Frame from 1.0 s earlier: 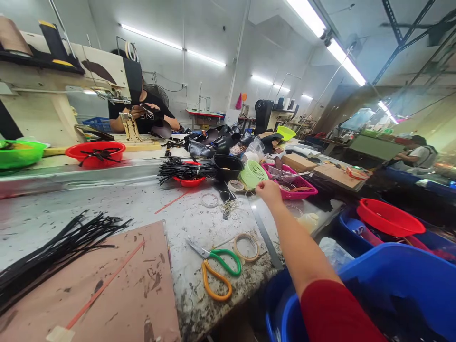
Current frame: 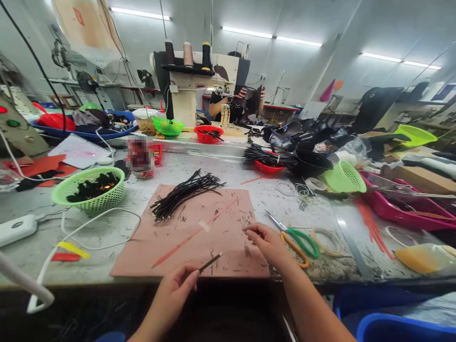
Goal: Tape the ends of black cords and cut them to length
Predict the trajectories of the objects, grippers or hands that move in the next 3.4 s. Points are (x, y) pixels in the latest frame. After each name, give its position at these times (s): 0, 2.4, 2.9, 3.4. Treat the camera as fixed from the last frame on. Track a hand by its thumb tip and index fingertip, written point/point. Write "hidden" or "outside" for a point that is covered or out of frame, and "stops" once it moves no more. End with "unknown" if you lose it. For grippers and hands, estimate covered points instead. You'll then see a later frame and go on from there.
black cord: (209, 263) (197, 242) stops
right hand: (244, 233)/(239, 234) (241, 202)/(239, 202) stops

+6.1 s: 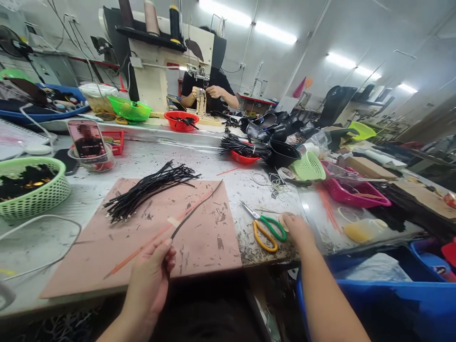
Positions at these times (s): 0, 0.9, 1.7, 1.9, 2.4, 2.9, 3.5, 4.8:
roll of masking tape: (286, 221) (210, 275) (205, 270) (203, 272) (205, 268) (211, 272) (211, 270) (222, 256)
black cord: (194, 209) (195, 223) (194, 224) (194, 224) (193, 222) (196, 227) (209, 258) (218, 287)
left hand: (175, 240)/(171, 245) (175, 258)/(171, 270) (173, 263)/(169, 269) (176, 265)/(171, 270) (176, 266)/(177, 269) (176, 264)/(174, 268) (181, 267)/(179, 275) (190, 276)/(185, 289)
right hand: (283, 218)/(281, 225) (190, 274)/(193, 270) (179, 270)/(189, 262) (175, 268)/(186, 262) (177, 266)/(187, 255) (179, 266)/(182, 265) (182, 265)/(183, 268) (185, 275)/(181, 284)

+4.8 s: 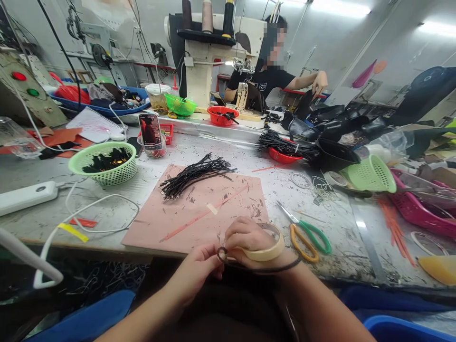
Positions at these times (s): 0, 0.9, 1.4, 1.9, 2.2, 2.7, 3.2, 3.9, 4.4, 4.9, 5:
scissors with green and orange handles: (304, 233) (304, 233) (304, 233) (298, 232) (269, 255) (225, 285) (219, 282) (289, 239) (297, 225) (311, 232) (311, 232)
roll of masking tape: (264, 243) (257, 205) stops
black cord: (258, 270) (208, 232) (225, 205) (219, 200) (215, 204) (214, 207) (213, 203) (228, 186) (214, 170) stops
black cord: hidden hidden hidden hidden hidden hidden hidden hidden hidden (171, 228) (185, 225)
left hand: (233, 252)/(226, 262) (217, 239)/(210, 248) (212, 239)/(205, 250) (208, 243)/(201, 251) (196, 242)/(193, 249) (193, 246)/(192, 248) (191, 240)/(191, 245) (210, 190)/(207, 190) (185, 179)/(179, 185) (175, 226)/(174, 231) (191, 223)/(189, 230)
right hand: (226, 251)/(223, 257) (219, 227)/(223, 230) (254, 179)/(258, 177) (311, 247)/(309, 230) (264, 266)/(260, 242) (222, 301)/(209, 276) (215, 296)/(205, 279) (279, 238)/(280, 228) (291, 230)/(298, 223) (258, 212)/(255, 209) (225, 214)/(220, 210)

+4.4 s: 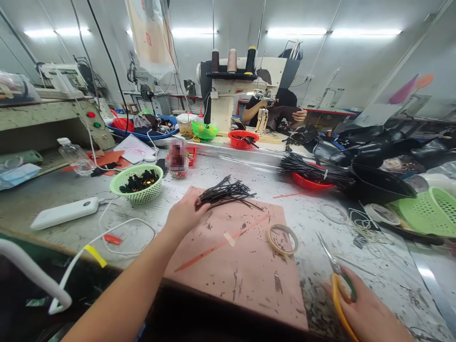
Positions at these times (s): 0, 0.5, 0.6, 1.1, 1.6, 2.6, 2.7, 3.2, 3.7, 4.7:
scissors with green and orange handles: (338, 276) (362, 300) stops
roll of masking tape: (282, 239) (282, 239) (282, 239) (282, 239) (282, 239) (282, 239) (282, 239) (281, 235) (301, 283) (328, 312)
black cord: hidden (191, 260) (205, 258) (221, 242) (223, 244) (230, 245) (229, 246) (231, 232) (264, 236) (279, 240)
left hand: (207, 204)/(201, 209) (195, 258)/(194, 263) (212, 258)/(208, 264) (182, 267)/(180, 269) unknown
right hand: (328, 279)/(338, 268) (285, 250)/(281, 244) (247, 250)/(241, 242) (267, 216)/(265, 220) (269, 213)/(273, 215) (275, 220)/(279, 217) (274, 220)/(279, 217) (280, 241)/(285, 244) (273, 265)/(281, 278) (274, 288)/(278, 288)

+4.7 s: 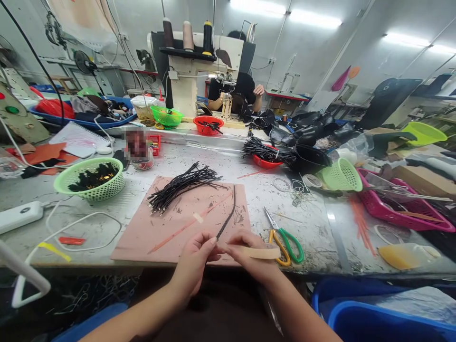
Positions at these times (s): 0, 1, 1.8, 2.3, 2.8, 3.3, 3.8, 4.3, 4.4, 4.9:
scissors with green and orange handles: (282, 238) (282, 238) (282, 238) (282, 238) (282, 238) (282, 238) (282, 238) (279, 235) (279, 237) (255, 275)
roll of masking tape: (259, 253) (257, 251) (262, 250) (267, 251) (264, 247) (266, 241) (265, 208) (261, 197) stops
black cord: (231, 213) (234, 214) (245, 223) (258, 229) (254, 235) (254, 251) (224, 199) (227, 206) (228, 205) (230, 210)
left hand: (220, 237)/(213, 241) (223, 242)/(223, 244) (230, 245)/(224, 249) (234, 247)/(232, 253) (233, 245)/(230, 253) (231, 250)/(223, 261) (222, 237)/(214, 246) (222, 238)/(217, 245) (222, 238)/(218, 245) (223, 242)/(217, 248)
right hand: (227, 248)/(230, 247) (225, 241)/(230, 247) (230, 246)/(230, 244) (233, 250)/(229, 245) (231, 246)/(233, 248) (229, 250)/(230, 254) (254, 205)/(257, 207) (282, 243)/(280, 233) (290, 255)/(284, 235) (249, 296)/(237, 272)

